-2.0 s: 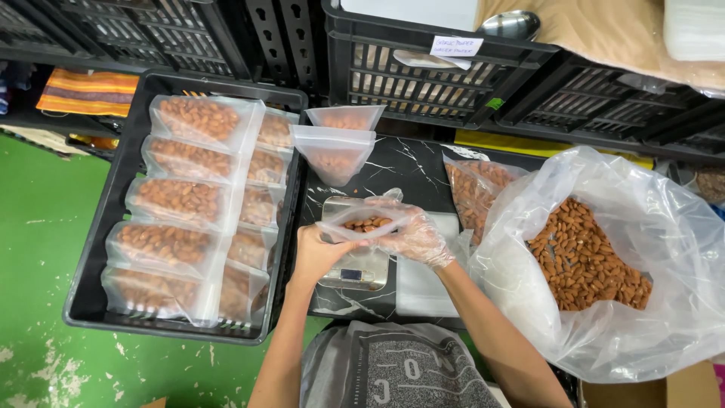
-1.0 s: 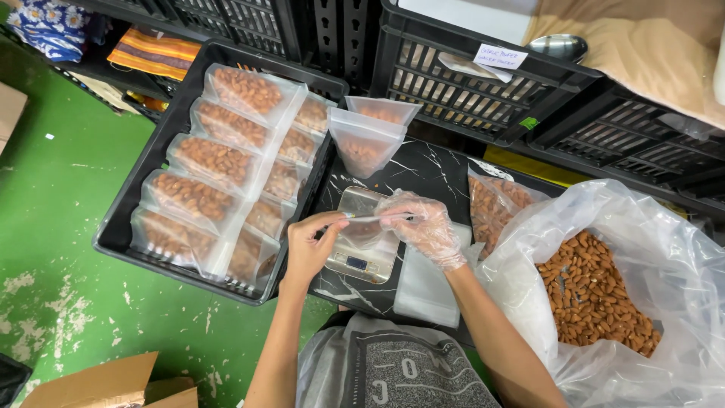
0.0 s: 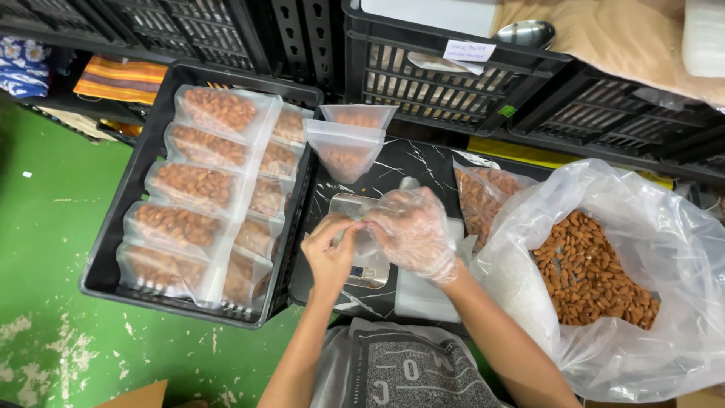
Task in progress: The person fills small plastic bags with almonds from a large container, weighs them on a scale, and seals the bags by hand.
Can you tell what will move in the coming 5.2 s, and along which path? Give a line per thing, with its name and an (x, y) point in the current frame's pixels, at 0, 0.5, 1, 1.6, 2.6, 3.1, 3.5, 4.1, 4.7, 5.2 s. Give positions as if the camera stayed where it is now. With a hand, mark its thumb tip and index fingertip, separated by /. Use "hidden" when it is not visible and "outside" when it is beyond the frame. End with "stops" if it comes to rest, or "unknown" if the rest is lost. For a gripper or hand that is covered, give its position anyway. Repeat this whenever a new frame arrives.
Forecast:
small zip pouch of almonds: (362, 236) (414, 196) (409, 150) stops
small frosted zip pouch: hidden hidden (434, 251) (424, 266) (178, 374) outside outside outside outside (207, 404)
left hand: (361, 220)/(361, 227) (395, 163)/(395, 166) (400, 190)/(403, 183) (418, 236)/(422, 229) (227, 371)/(222, 372) (248, 365)/(237, 370) (243, 371)/(240, 378) (262, 392)/(270, 406) (267, 376)/(269, 383) (256, 372)/(270, 386)
right hand: (370, 218)/(368, 221) (470, 187)/(460, 187) (461, 180)/(467, 182) (428, 247)/(434, 212) (201, 328)/(163, 317) (207, 403)/(179, 403) outside (257, 388)/(278, 383) (255, 369)/(275, 362) (234, 378)/(241, 381)

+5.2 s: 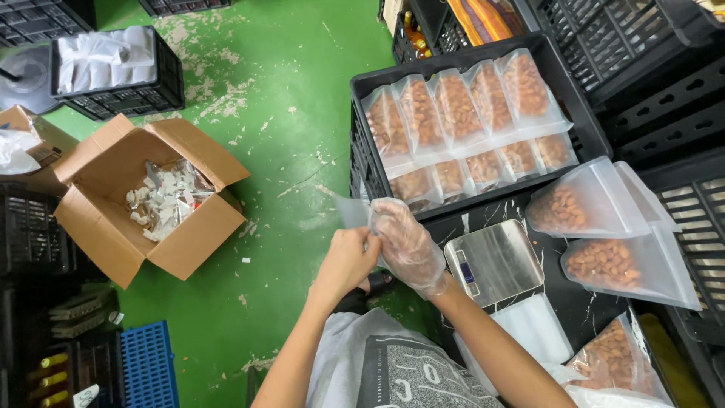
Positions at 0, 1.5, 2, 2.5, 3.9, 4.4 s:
small frosted zip pouch: (355, 216) (405, 233) (423, 248) (441, 226) outside outside
left hand: (372, 239)/(365, 257) (349, 214)/(350, 194) (381, 204)/(384, 208) (392, 182)/(393, 192) outside/(673, 387) outside/(657, 386)
right hand: (379, 225)/(380, 232) (376, 232)/(356, 216) (402, 233)/(385, 212) (462, 242)/(470, 208) outside outside

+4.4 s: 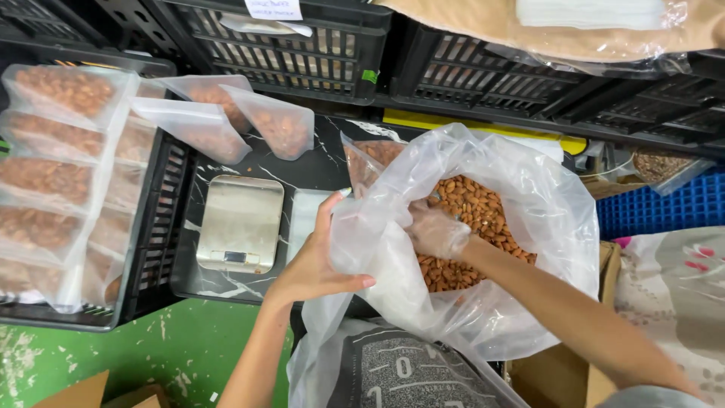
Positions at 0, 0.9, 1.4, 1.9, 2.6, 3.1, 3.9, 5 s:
small frosted zip pouch: (342, 263) (358, 255) (365, 255) (400, 262) (410, 256) (394, 258) (315, 242) (231, 215)
large plastic bag of almonds: (473, 238) (473, 238) (473, 238) (473, 238) (473, 238) (473, 238) (473, 238) (467, 253)
handful of almonds: hidden (442, 233) (472, 229) (480, 235) (480, 239) (444, 256) hidden hidden
left hand: (373, 287)/(344, 194) (383, 291)/(354, 197) (401, 296)/(414, 221) (420, 294)/(427, 222) (418, 292)/(412, 220) (404, 290)/(391, 224) (349, 278)/(302, 206) (389, 217)/(376, 171)
right hand: (408, 250)/(409, 231) (453, 207)/(438, 216) (491, 205)/(483, 211) (519, 208)/(498, 217) (505, 225)/(477, 231) (480, 238)/(451, 229) (439, 230)/(432, 183) (554, 319)/(564, 303)

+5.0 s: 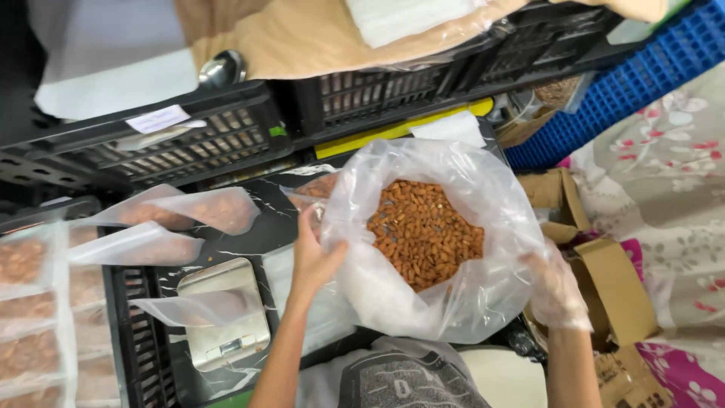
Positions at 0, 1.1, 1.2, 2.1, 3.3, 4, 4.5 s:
small frosted zip pouch: (204, 308) (204, 308) (204, 308) (204, 308) (204, 308) (196, 310) (189, 303)
large plastic bag of almonds: (431, 238) (438, 241) (440, 239) (442, 225) stops
handful of almonds: hidden hidden hidden hidden (423, 225) (266, 250) (187, 278)
left hand: (347, 241)/(318, 205) (307, 252)/(290, 206) (315, 252)/(290, 208) (391, 274)/(381, 255) (234, 338)/(138, 363) (237, 314)/(148, 303) (238, 313)/(154, 288)
right hand: (525, 260)/(529, 242) (589, 264)/(593, 260) (566, 268)/(581, 254) (416, 199)/(428, 183) (428, 197)/(425, 199) (272, 208)/(262, 219) (175, 232)/(171, 254)

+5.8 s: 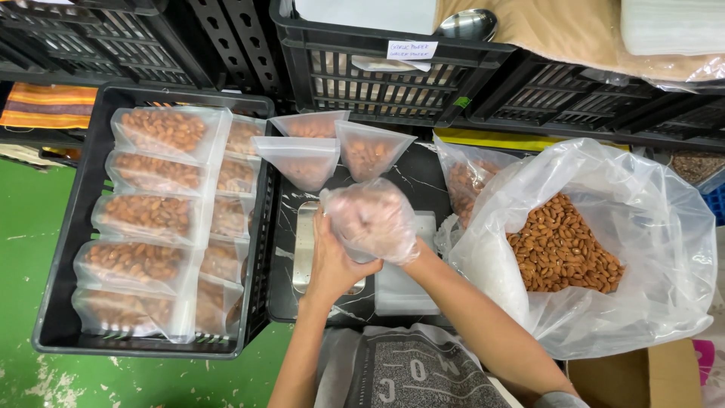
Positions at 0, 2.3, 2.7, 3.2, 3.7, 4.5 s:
handful of almonds: hidden hidden hidden (529, 277) (550, 262) (594, 251)
left hand: (382, 260)/(334, 205) (503, 276)/(466, 230) (494, 272)/(463, 231) (500, 274)/(464, 232) (498, 275)/(464, 234) (479, 277)/(462, 243)
right hand: (363, 176)/(337, 198) (525, 192)/(525, 199) (489, 234)/(487, 232) (514, 246)/(502, 257) (561, 234)/(547, 236) (610, 237)/(613, 230)

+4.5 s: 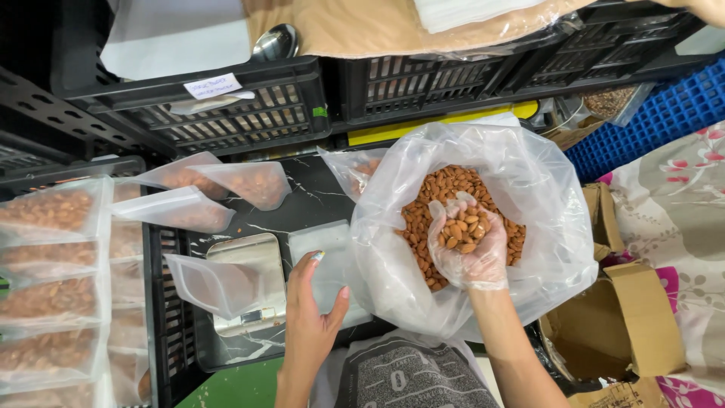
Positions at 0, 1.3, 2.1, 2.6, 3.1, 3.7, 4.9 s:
small frosted zip pouch: (217, 284) (245, 264) (236, 265) (229, 271) (232, 273) (232, 270) (191, 288)
handful of almonds: (462, 229) (249, 224) (216, 249) hidden hidden hidden hidden
left hand: (343, 288)/(320, 257) (279, 287)/(211, 239) (275, 289)/(199, 246) (268, 297)/(195, 249) (260, 315)/(208, 292) (252, 312)/(219, 296) (179, 298)/(131, 291)
right hand: (474, 211)/(474, 204) (255, 189)/(245, 201) (224, 207)/(211, 228) (205, 221)/(186, 242) (261, 196)/(249, 209) (284, 209)/(271, 217) (332, 218)/(331, 228)

